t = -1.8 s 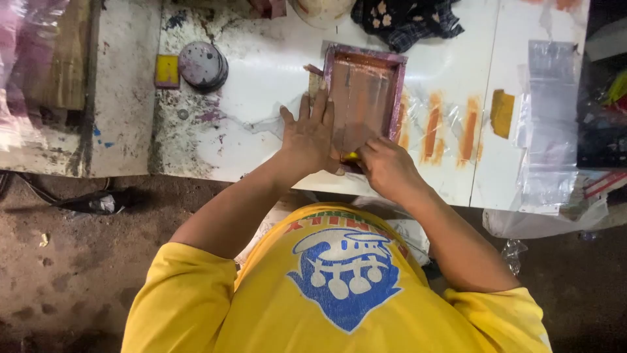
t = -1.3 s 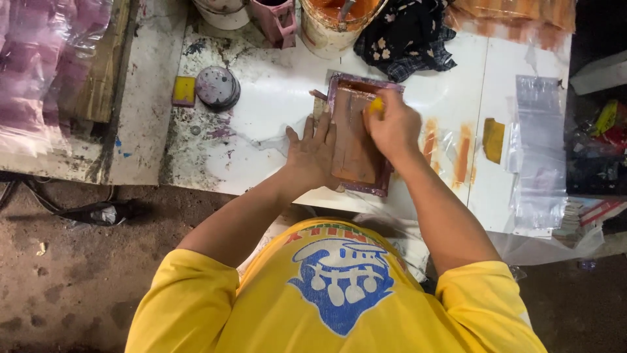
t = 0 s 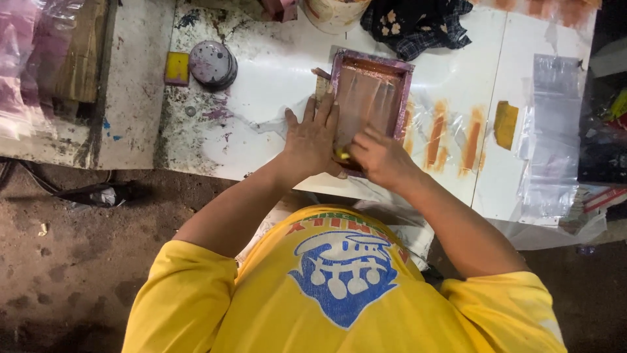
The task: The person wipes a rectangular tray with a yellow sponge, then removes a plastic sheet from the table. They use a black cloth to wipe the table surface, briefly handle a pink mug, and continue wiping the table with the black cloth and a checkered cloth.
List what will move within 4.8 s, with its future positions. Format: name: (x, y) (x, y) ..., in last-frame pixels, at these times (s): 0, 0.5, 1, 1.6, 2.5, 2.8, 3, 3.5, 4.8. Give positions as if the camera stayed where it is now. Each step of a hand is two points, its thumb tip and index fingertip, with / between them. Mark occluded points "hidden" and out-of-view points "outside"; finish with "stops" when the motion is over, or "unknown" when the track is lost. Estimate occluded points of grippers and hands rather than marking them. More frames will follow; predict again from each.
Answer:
yellow sponge squeegee: (343, 155) (363, 152) (374, 79) (376, 71) (382, 103) (378, 85) (375, 85) (366, 71) (379, 87)
right hand: (349, 159)/(358, 160) (370, 152)/(367, 156) (374, 86)/(380, 86) (381, 81)/(387, 76) (383, 107)/(388, 99) (373, 90)/(380, 76) (370, 91)/(377, 78) (382, 70)/(378, 79) (374, 94)/(381, 77)

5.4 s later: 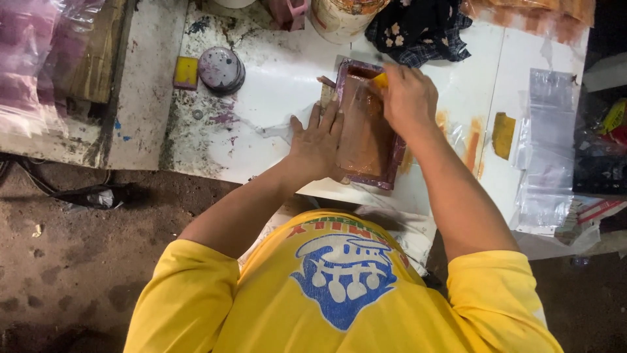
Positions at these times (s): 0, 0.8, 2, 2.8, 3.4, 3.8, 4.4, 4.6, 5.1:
yellow sponge squeegee: (379, 79) (359, 159) (370, 77) (357, 167) (379, 89) (376, 80) (365, 126) (361, 152) (381, 106)
right hand: (387, 85)/(382, 67) (367, 166)/(369, 167) (380, 83)/(382, 78) (367, 164)/(374, 168) (375, 94)/(382, 81) (381, 87)/(380, 72) (372, 129)/(377, 134) (369, 162)/(374, 163) (384, 104)/(393, 89)

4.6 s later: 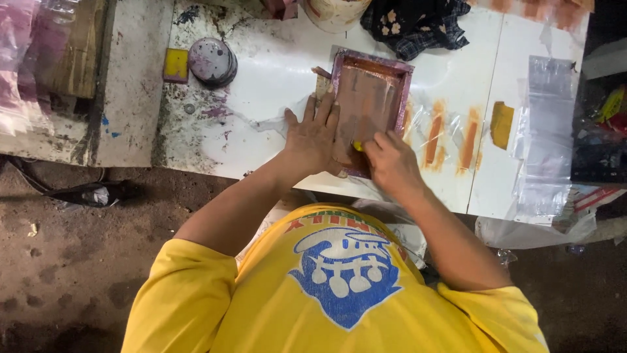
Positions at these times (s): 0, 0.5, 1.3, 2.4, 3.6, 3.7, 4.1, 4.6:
yellow sponge squeegee: (359, 145) (379, 97) (369, 70) (361, 138) (373, 72) (370, 82) (360, 141) (376, 114)
right hand: (367, 155)/(371, 156) (382, 96)/(391, 79) (384, 70)/(381, 72) (359, 140)/(362, 138) (378, 75)/(384, 77) (373, 81)/(379, 87) (368, 147)/(370, 149) (380, 111)/(383, 104)

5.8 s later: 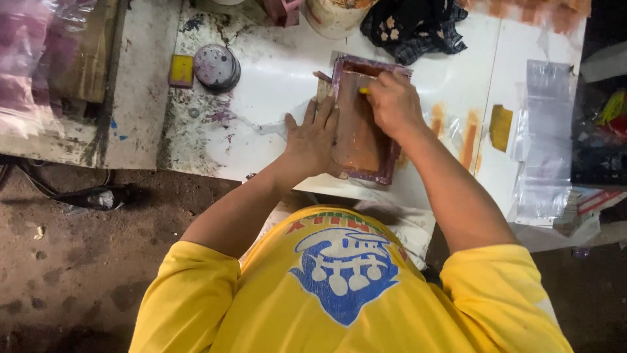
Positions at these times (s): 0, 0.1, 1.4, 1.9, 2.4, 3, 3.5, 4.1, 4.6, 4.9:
yellow sponge squeegee: (364, 90) (358, 118) (354, 174) (354, 174) (304, 169) (248, 142) stops
purple rectangular screen frame tray: (366, 120) (366, 120) (356, 123) (354, 123) (315, 113) (243, 88) stops
clear plastic sheet with orange stripes: (444, 134) (444, 134) (444, 134) (444, 134) (444, 134) (444, 134) (444, 134) (444, 134) (444, 134) (427, 140)
left hand: (343, 177)/(336, 113) (343, 178)/(336, 112) (334, 127)/(318, 108) (332, 123)/(318, 116) (285, 111)/(275, 110) (209, 84)/(197, 77) (332, 130)/(327, 112) (338, 111)/(335, 91) (342, 106)/(339, 107) (347, 112)/(346, 117)
right hand: (369, 97)/(376, 100) (362, 121)/(370, 125) (473, 173)/(485, 162) (465, 166)/(476, 161) (476, 168)/(481, 159) (474, 169)/(479, 159) (474, 168)/(481, 159) (478, 173)/(483, 160) (473, 174)/(480, 160) (473, 172)/(480, 159)

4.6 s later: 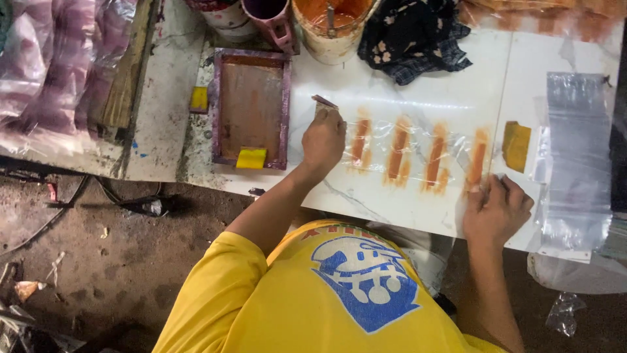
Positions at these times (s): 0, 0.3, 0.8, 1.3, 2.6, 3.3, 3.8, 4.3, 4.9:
clear plastic sheet with orange stripes: (416, 153) (417, 156) (417, 156) (410, 153) (412, 152) (542, 52) outside outside outside
left hand: (340, 124)/(337, 125) (340, 129)/(340, 134) (342, 140)/(345, 143) (344, 133)/(343, 132) (340, 131)/(341, 132) (466, 13)/(475, 6) outside outside (397, 121)/(400, 103)
right hand: (482, 192)/(490, 177) (483, 191)/(491, 177) (480, 191)/(491, 177) (485, 180)/(497, 174) (503, 178)/(502, 179) outside outside unknown

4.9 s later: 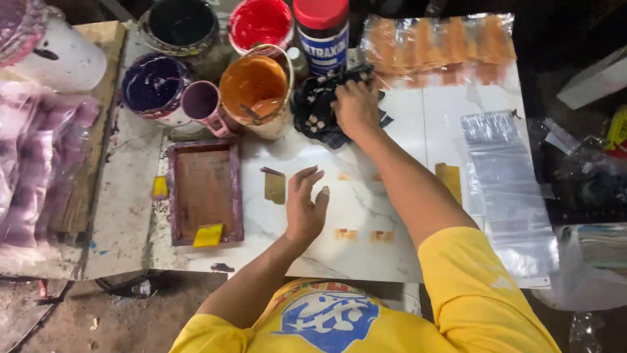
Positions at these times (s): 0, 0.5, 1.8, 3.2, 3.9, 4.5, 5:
black floral cloth: (328, 104) (372, 183) (355, 238) (364, 236) (395, 220) (342, 239) (353, 244)
left hand: (326, 190)/(324, 175) (338, 211)/(324, 169) (339, 245)/(332, 213) (310, 215)/(317, 213) (335, 232)/(336, 217) (350, 261)/(350, 225) (335, 292)/(330, 235)
right hand: (334, 101)/(341, 94) (401, 159)/(396, 162) (379, 231)/(377, 233) (414, 235)/(419, 226) (449, 223)/(459, 223) (377, 240)/(371, 223) (374, 291)/(393, 251)

